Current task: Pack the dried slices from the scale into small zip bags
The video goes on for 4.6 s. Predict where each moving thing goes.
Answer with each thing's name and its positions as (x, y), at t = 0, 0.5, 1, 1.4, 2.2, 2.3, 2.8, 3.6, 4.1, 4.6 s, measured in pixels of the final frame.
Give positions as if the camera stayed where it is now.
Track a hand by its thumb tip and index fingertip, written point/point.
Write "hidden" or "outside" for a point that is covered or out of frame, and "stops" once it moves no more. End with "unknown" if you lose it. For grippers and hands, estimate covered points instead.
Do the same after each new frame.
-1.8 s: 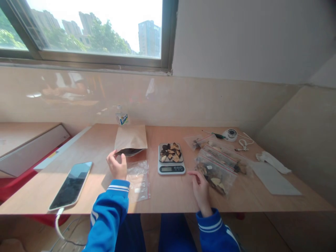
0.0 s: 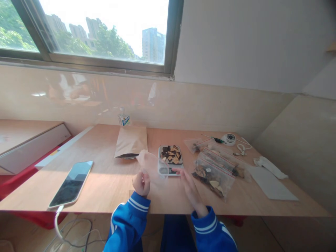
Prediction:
small clear zip bag: (155, 170) (147, 170) (147, 170) (143, 169) (145, 172) (144, 171) (144, 173) (144, 172) (145, 173) hidden
bunch of dried slices: (171, 155) (168, 154) (169, 152) (170, 151) (170, 151) (170, 151) (170, 151) (169, 151) (155, 151) hidden
left hand: (144, 174)/(145, 182) (146, 173)/(146, 181) (145, 171)/(145, 179) (141, 170)/(144, 175) stops
right hand: (182, 170)/(174, 170) (170, 156)/(174, 148) (179, 151)/(176, 150) (144, 155)/(145, 151) (161, 152)/(160, 151) (163, 149)/(160, 150) (141, 160)/(141, 155) (170, 153)/(170, 150) (151, 154)/(151, 148) (152, 145)/(147, 144)

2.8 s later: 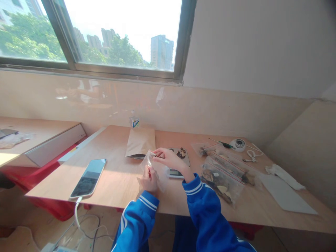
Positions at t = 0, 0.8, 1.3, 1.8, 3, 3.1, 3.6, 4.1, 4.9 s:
small clear zip bag: (156, 172) (156, 170) (156, 171) hidden (157, 169) (157, 167) (169, 173) (173, 176) (174, 177)
bunch of dried slices: (180, 153) (177, 153) (165, 152) hidden (157, 172) (157, 171) (168, 175) (173, 181) (174, 181)
right hand: (152, 159)/(151, 155) (177, 155)/(177, 152) (161, 155)/(160, 149) (162, 146)/(157, 145) (164, 168)/(165, 157) (166, 166)/(167, 155) (182, 165)/(180, 166) (189, 168)/(185, 167) (192, 169)/(190, 170)

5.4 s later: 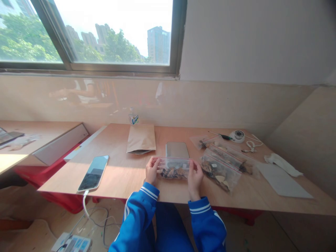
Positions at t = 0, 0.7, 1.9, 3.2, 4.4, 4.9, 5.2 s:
small clear zip bag: (174, 169) (173, 169) (173, 171) (173, 173) (172, 175) (172, 174) (169, 174)
bunch of dried slices: (173, 172) (173, 173) (172, 174) (172, 176) (172, 178) (171, 178) (167, 177)
left hand: (161, 158)/(160, 160) (162, 159)/(161, 159) (164, 161)/(163, 162) (167, 165)/(166, 165) stops
right hand: (192, 162)/(190, 161) (191, 162)/(189, 160) (187, 163)/(186, 163) (187, 163)/(184, 164) (184, 164)/(183, 164) (186, 165)/(195, 156) (168, 164)/(166, 159)

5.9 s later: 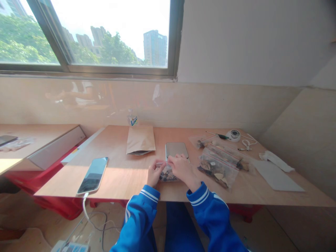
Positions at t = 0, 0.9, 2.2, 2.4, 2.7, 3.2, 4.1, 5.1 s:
brown paper pouch with red label: (141, 140) (141, 140) (141, 140) (141, 140) (142, 139) (153, 137) stops
small clear zip bag: (169, 172) (171, 171) (216, 166) (214, 162) (215, 161) (215, 161) (215, 161) (159, 178)
bunch of dried slices: (167, 175) (170, 174) (207, 171) (205, 166) (205, 165) (205, 165) (211, 168) hidden
left hand: (166, 163)/(164, 164) (165, 162)/(164, 163) (151, 160)/(154, 159) (138, 162)/(132, 152) (136, 154)/(135, 146) (145, 126)/(139, 126) (155, 173)/(155, 170) (161, 174)/(166, 178)
right hand: (171, 162)/(169, 164) (175, 162)/(173, 165) (206, 167)/(205, 160) (207, 163)/(205, 157) (208, 163)/(205, 157) (208, 163)/(205, 158) (217, 165)/(218, 157) (164, 176)/(161, 181)

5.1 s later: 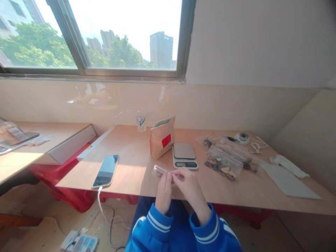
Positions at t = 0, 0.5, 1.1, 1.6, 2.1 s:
small clear zip bag: (169, 176) (172, 175) (177, 167) (166, 166) hidden
bunch of dried slices: hidden hidden (178, 171) (167, 169) hidden
left hand: (171, 173)/(175, 177) (171, 171)/(175, 178) (169, 175)/(171, 186) (155, 162)/(165, 155) unknown
right hand: (174, 175)/(171, 179) (170, 172)/(172, 175) (183, 152)/(184, 154) (176, 153)/(176, 151) (162, 165)/(156, 163)

